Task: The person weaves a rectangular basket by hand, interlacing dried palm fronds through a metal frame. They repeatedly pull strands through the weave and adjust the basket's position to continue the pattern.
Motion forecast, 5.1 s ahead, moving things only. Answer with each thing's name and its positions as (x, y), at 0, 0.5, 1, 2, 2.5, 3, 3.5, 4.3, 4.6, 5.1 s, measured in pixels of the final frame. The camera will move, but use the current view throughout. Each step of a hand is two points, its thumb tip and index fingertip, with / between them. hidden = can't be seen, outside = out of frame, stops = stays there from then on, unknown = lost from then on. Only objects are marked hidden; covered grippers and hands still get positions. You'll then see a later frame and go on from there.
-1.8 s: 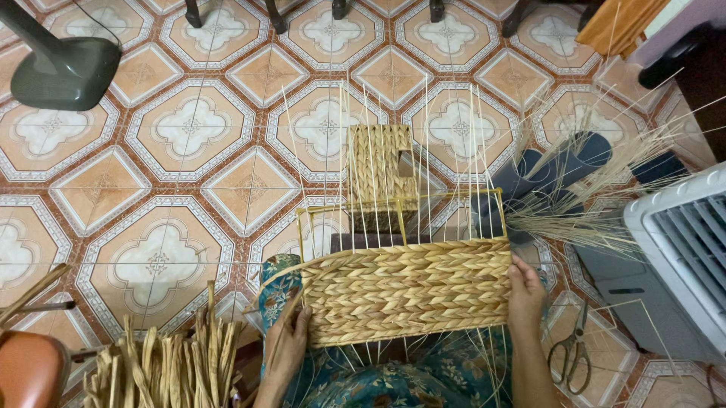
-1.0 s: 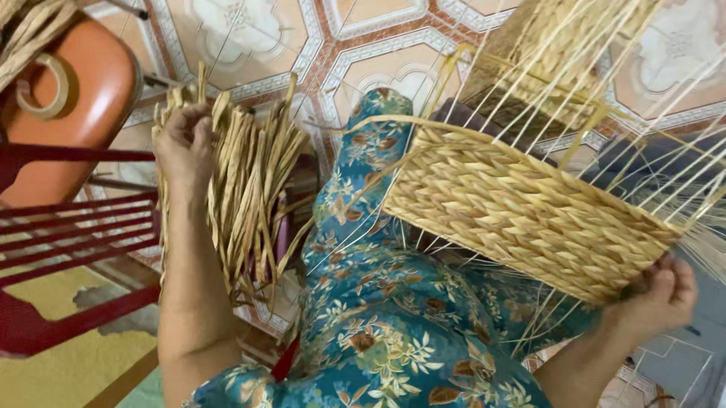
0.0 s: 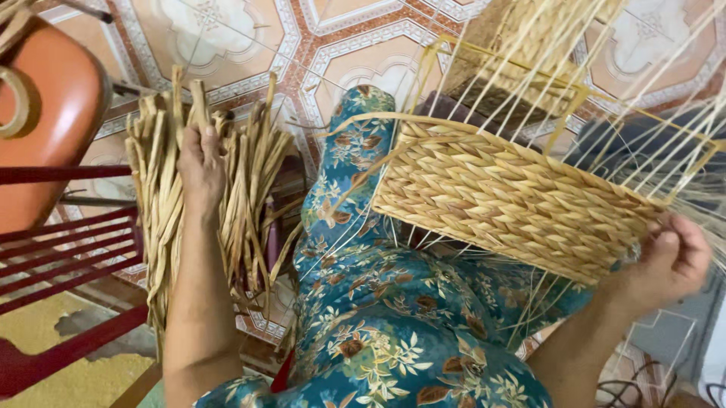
rectangular woven basket on yellow metal frame: (524, 187) (555, 197) (555, 197) (555, 197) (544, 196) (540, 193) (542, 194) (541, 194) (535, 195) (536, 196)
long dried palm strand: (204, 170) (328, 180) (355, 190) (311, 188) (384, 123) (377, 142) (382, 141) (386, 136) (376, 136) (383, 138)
left hand: (208, 129)/(217, 133) (451, 195)/(442, 185) (457, 250)/(464, 240) (407, 247)/(424, 246) (481, 152)/(487, 137) (488, 138)/(484, 132) (487, 152)/(487, 138) (486, 139)/(481, 133) (458, 183)/(478, 130) (459, 45)/(471, 87)
right hand: (667, 235)/(675, 225) (486, 222)/(517, 174) (471, 267)/(494, 258) (508, 289)/(494, 293) (519, 144)/(509, 133) (505, 147)/(508, 145) (502, 162)/(503, 160) (495, 152)/(498, 152) (491, 114)/(496, 116) (472, 133)/(474, 125)

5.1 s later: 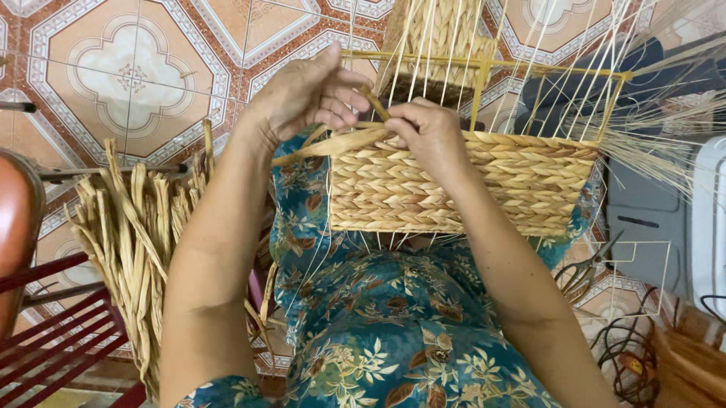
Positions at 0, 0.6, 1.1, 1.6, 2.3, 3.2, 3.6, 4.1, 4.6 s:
long dried palm strand: (304, 153) (280, 173) (286, 166) (255, 127) (286, 52) (202, 182) (233, 176) (231, 180) (310, 217)
left hand: (336, 47)/(366, 81) (397, 122)/(391, 124) (332, 132)/(314, 105) (347, 126)/(351, 109) (372, 98)/(376, 113) (336, 140)/(310, 134) (340, 135)/(333, 122) (344, 122)/(335, 120) (359, 125)/(357, 113)
right hand: (387, 123)/(386, 115) (396, 110)/(390, 105) (387, 107)/(387, 103) (369, 137)/(367, 122) (386, 112)/(383, 104) (367, 112)/(370, 109) (375, 104)/(373, 99) (357, 112)/(360, 106) (351, 114)/(352, 107)

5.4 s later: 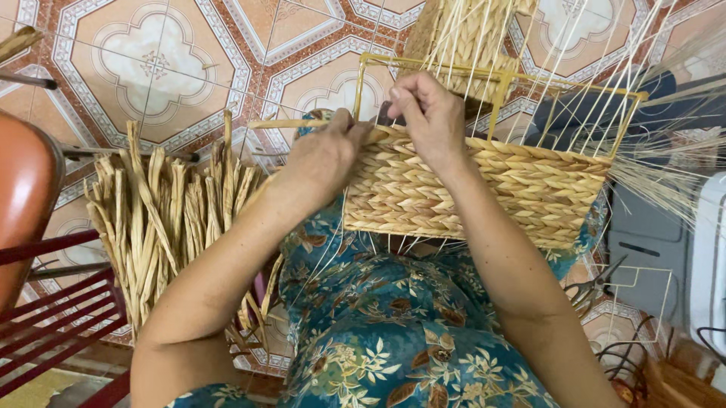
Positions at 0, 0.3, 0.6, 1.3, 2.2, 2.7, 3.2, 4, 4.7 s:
rectangular woven basket on yellow metal frame: (479, 175) (479, 175) (479, 176) (483, 175) (446, 177) (480, 172) stops
long dried palm strand: (270, 184) (216, 97) (303, 43) (370, 63) (289, 67) (266, 96) (271, 113) stops
thin pale reed stick: hidden hidden hidden hidden hidden hidden hidden (689, 205) (566, 214)
left hand: (354, 154)/(365, 122) (343, 120)/(334, 105) (362, 141)/(347, 117) (346, 93)/(364, 94) (229, 85)/(246, 82) (192, 83)/(201, 85) (154, 117)/(188, 122) (177, 143)/(171, 127) (523, 238)/(549, 223)
right hand: (388, 92)/(386, 94) (359, 130)/(361, 119) (365, 116)/(374, 110) (364, 111)/(367, 111) (551, 191)/(548, 181) (587, 212)/(608, 201) (663, 211)/(668, 208) (698, 202)/(702, 199) (567, 257)/(569, 246)

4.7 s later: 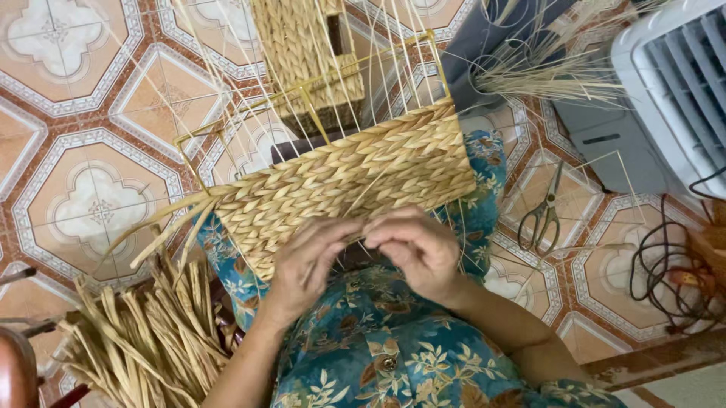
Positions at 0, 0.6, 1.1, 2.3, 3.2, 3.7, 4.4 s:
rectangular woven basket on yellow metal frame: (340, 176) (340, 176) (340, 176) (326, 178) (341, 192) (311, 194) (347, 190)
thin pale reed stick: (369, 204) (318, 320) (303, 328) (341, 254) (287, 234) (237, 245) (193, 107)
left hand: (351, 242)/(362, 219) (262, 244)/(269, 214) (277, 245)/(289, 231) (321, 209)/(334, 221) (205, 211)/(229, 213) (156, 247)/(185, 240) (242, 236)/(240, 230)
right hand: (383, 244)/(375, 235) (336, 258)/(324, 253) (316, 270)/(307, 264) (452, 155)/(459, 135) (450, 173)/(465, 148) (304, 238)/(296, 229) (207, 114)/(195, 116)

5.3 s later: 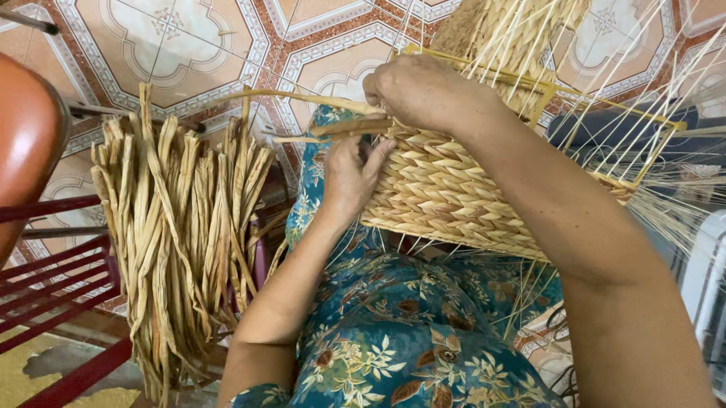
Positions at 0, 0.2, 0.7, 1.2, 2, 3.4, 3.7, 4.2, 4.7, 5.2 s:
rectangular woven basket on yellow metal frame: (499, 181) (503, 183) (504, 186) (507, 187) stops
long dried palm strand: (284, 94) (284, 94) (234, 65) (203, 112) (280, 90) (554, 121) (587, 81) (513, 157) (513, 195) (538, 188)
thin pale reed stick: (406, 34) (412, 34) (420, 32) (420, 32) (434, 74) (432, 41) (506, 109) hidden hidden hidden
left hand: (390, 145)/(376, 141) (393, 129)/(386, 121) (382, 129)/(378, 124) (380, 119)/(384, 124) (385, 126)/(393, 125) (415, 112)/(407, 105) (406, 105)/(399, 106) (411, 117)/(417, 121) (418, 102)/(423, 105) (420, 113)/(419, 122)
right hand: (387, 105)/(380, 102) (386, 121)/(375, 96) (383, 109)/(387, 107) (381, 111)/(386, 105) (413, 105)/(425, 77) (431, 111)/(428, 87) (436, 112)/(431, 111) (456, 142)/(470, 142) (449, 142)/(459, 136) (440, 117)/(439, 113)

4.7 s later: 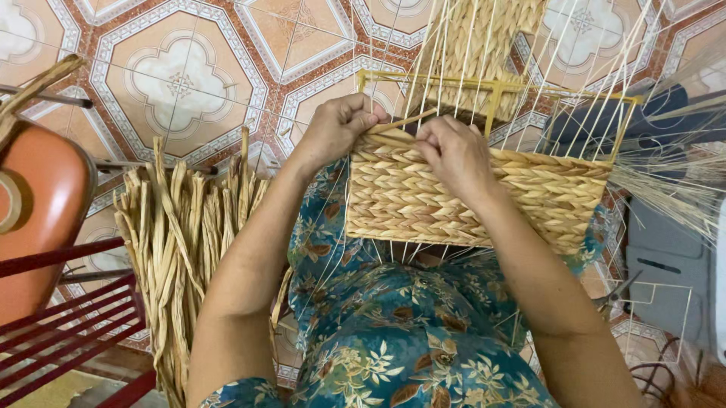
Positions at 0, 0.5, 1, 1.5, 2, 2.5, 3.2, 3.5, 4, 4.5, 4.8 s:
long dried palm strand: (482, 187) (503, 177) (439, 169) (441, 194) (430, 172) (539, 109) (524, 126) (497, 161) (506, 169) (458, 161) hidden
left hand: (378, 114)/(383, 116) (380, 124)/(382, 132) (380, 126)/(380, 129) (396, 128)/(396, 132) (392, 123)/(386, 106) (406, 133)/(399, 134) (403, 130)/(404, 126) (412, 130)/(415, 131) (401, 124)/(397, 110) (414, 130)/(418, 131) (412, 128)/(406, 118)
right hand: (416, 146)/(424, 139) (402, 125)/(401, 121) (399, 116)/(395, 116) (407, 142)/(418, 133) (421, 143)/(426, 138) (434, 128)/(436, 124) (426, 122)/(422, 118) (450, 148)/(461, 143) (422, 157)/(438, 150) (417, 151)/(426, 145) (441, 118)/(431, 109)

